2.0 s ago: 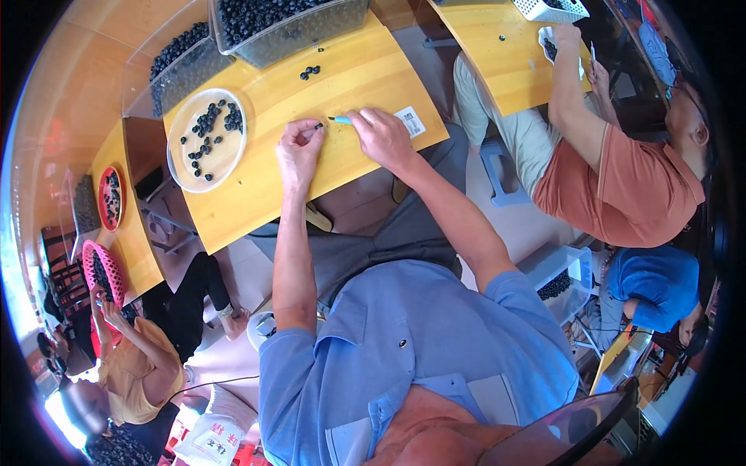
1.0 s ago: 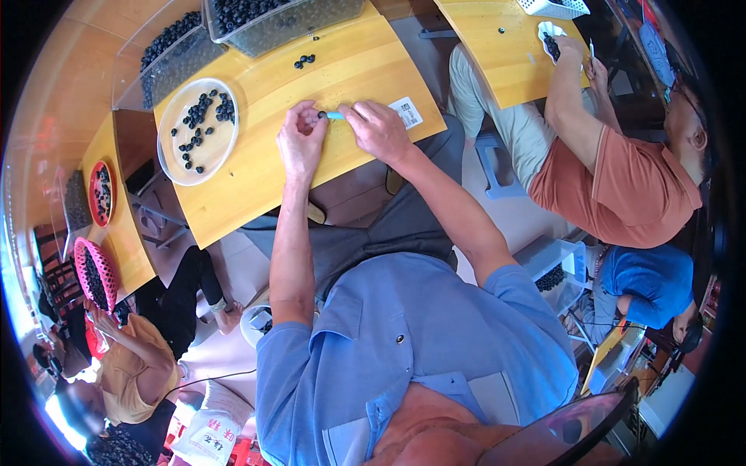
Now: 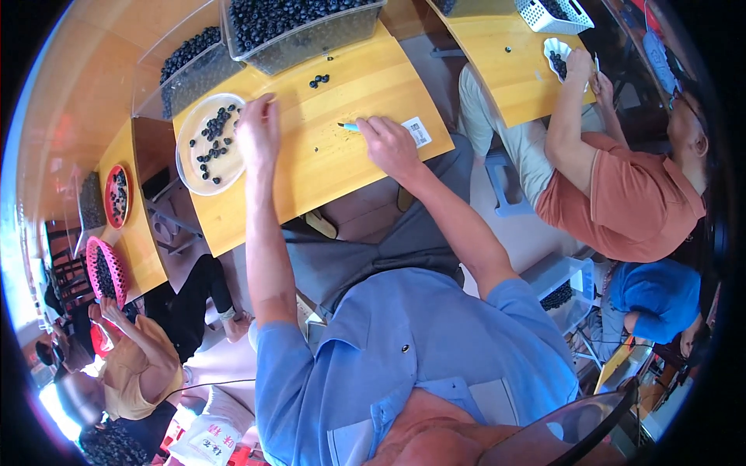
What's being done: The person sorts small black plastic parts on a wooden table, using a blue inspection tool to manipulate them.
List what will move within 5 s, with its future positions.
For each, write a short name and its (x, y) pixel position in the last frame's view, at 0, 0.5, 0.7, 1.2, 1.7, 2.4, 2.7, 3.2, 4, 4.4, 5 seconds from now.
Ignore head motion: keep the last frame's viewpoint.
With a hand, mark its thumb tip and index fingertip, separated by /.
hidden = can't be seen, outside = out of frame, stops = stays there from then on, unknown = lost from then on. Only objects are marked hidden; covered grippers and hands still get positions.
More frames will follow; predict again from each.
small black plastic part: (314, 84) (313, 89) (313, 101) (333, 129) (339, 130) (272, 135) hidden hidden hidden hidden hidden
small black plastic part: (325, 78) (325, 78) (325, 78) (325, 78) (325, 78) (325, 78) (325, 78) (325, 78) (325, 78) (318, 77) (327, 129)
left hand: (272, 105)/(270, 96) (318, 90)/(307, 89) (316, 104)/(308, 102) (336, 133)/(329, 129) (339, 135)/(331, 130) (277, 139)/(268, 135) (247, 125)/(239, 115) (312, 86)/(312, 77) (311, 72)/(305, 67) (321, 81)/(312, 75) (327, 132)/(322, 125)

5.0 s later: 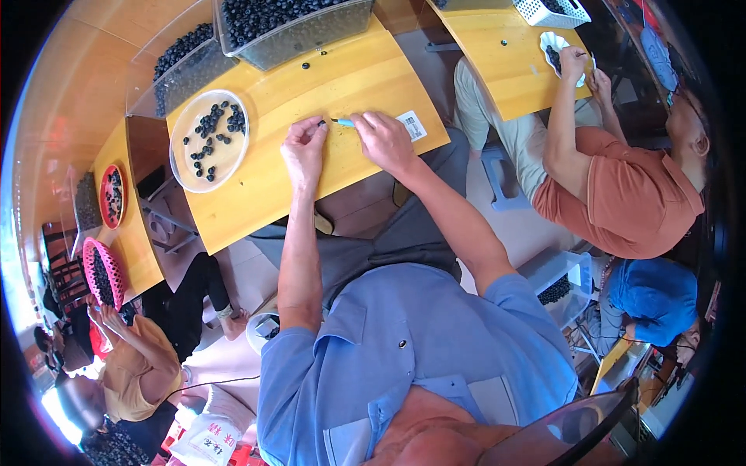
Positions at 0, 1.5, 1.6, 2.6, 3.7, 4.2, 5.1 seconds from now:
blue inspection tool: (346, 122) (354, 119) (353, 119) (346, 130) (414, 84) (364, 110) (350, 131)
small black plastic part: (322, 122) (308, 128) (299, 134) (329, 129) (386, 98) (335, 127) (333, 130)
left hand: (322, 125)/(317, 118) (315, 130)/(309, 123) (308, 135)/(303, 128) (326, 133)/(323, 127) (381, 99)/(386, 90) (338, 128)/(332, 121) (338, 133)/(329, 129)
right hand: (363, 129)/(356, 118) (371, 125)/(362, 115) (370, 126)/(361, 115) (361, 132)/(354, 121) (411, 92)/(411, 88) (372, 118)/(370, 106) (368, 135)/(357, 121)

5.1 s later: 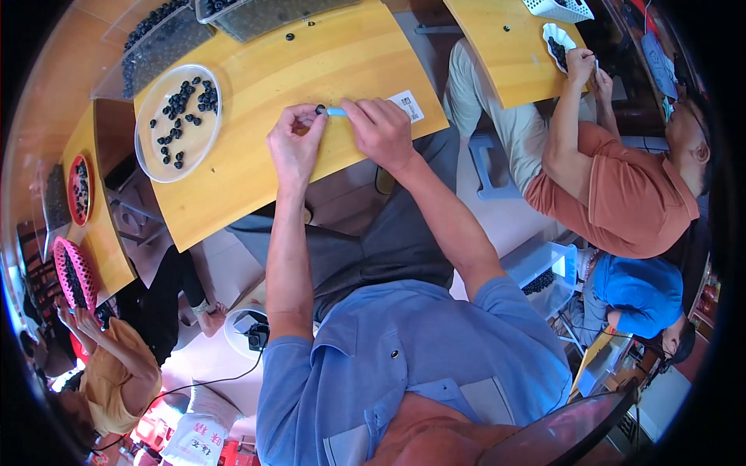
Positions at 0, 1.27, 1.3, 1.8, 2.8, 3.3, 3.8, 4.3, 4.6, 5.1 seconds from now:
blue inspection tool: (337, 112) (345, 102) (347, 102) (344, 95) (349, 95) (351, 95) (345, 93) (362, 93) (361, 97) (353, 88)
handful of black plastic parts: hidden hidden hidden hidden hidden hidden hidden hidden outside (235, 22)
left hand: (322, 114)/(313, 110) (253, 149)/(252, 134) (283, 165)/(288, 146) (424, 412)/(491, 382) (380, 151)/(351, 145) outside outside outside outside outside
right hand: (357, 117)/(345, 101) (362, 109)/(358, 97) (363, 110)/(359, 98) (353, 103)/(350, 96) (372, 86)/(373, 81) (368, 101)/(364, 92) (362, 104)/(362, 98) (378, 99)/(374, 89) (373, 101)/(370, 92) (369, 93)/(366, 85)

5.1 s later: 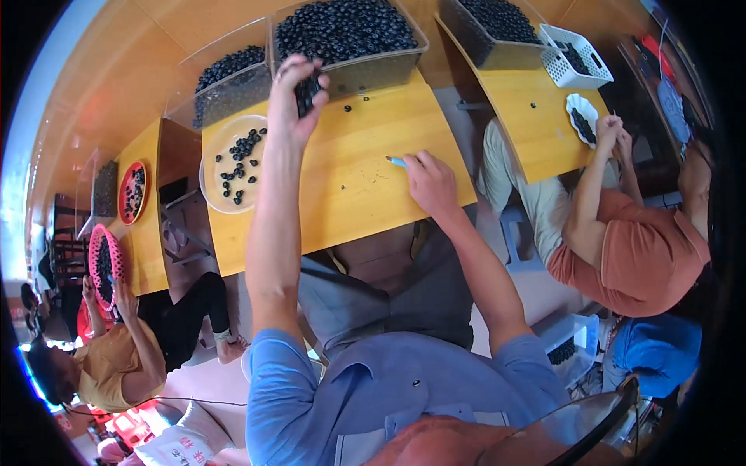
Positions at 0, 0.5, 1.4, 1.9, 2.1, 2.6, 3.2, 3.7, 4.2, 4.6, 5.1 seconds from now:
blue inspection tool: (399, 162) (402, 164) (400, 163) (399, 164) (399, 164) (400, 163) (401, 164) (400, 162) (391, 175) (385, 183) (390, 173)
handful of black plastic parts: (307, 91) (345, 142) (353, 147) (339, 150) stops
small black plastic part: hidden hidden hidden (351, 182) (351, 182) (350, 182) (366, 177) (366, 176) (370, 177) stops
left hand: (309, 66)/(300, 59) (348, 148)/(347, 140) (360, 148)/(351, 134) (303, 147)/(299, 137) (314, 189)/(310, 183) (353, 187)/(343, 176) (367, 183)/(362, 175) (369, 180)/(363, 172) (372, 183)/(365, 177) stops
right hand: (412, 168)/(409, 161) (415, 170)/(411, 162) (413, 170)/(410, 161) (411, 170)/(409, 163) (411, 169)/(410, 163) (412, 170)/(409, 162) (414, 171)/(411, 162) (416, 171)/(411, 160) (408, 182)/(400, 165) (401, 190)/(394, 175) (405, 186)/(398, 172)

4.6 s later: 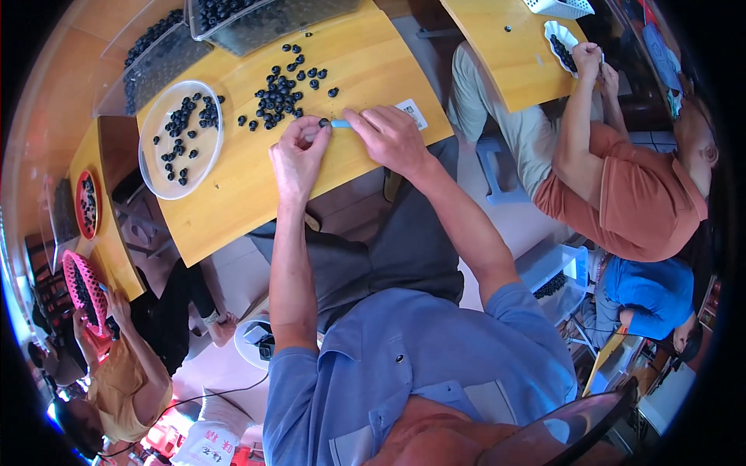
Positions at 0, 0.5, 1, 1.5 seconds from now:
blue inspection tool: (340, 123) (346, 112) stops
small black plastic part: (324, 122) (322, 124) (324, 121) (274, 128)
left hand: (327, 126)/(318, 121) (322, 131)/(315, 122) (324, 127)/(315, 119) (275, 133)/(265, 129)

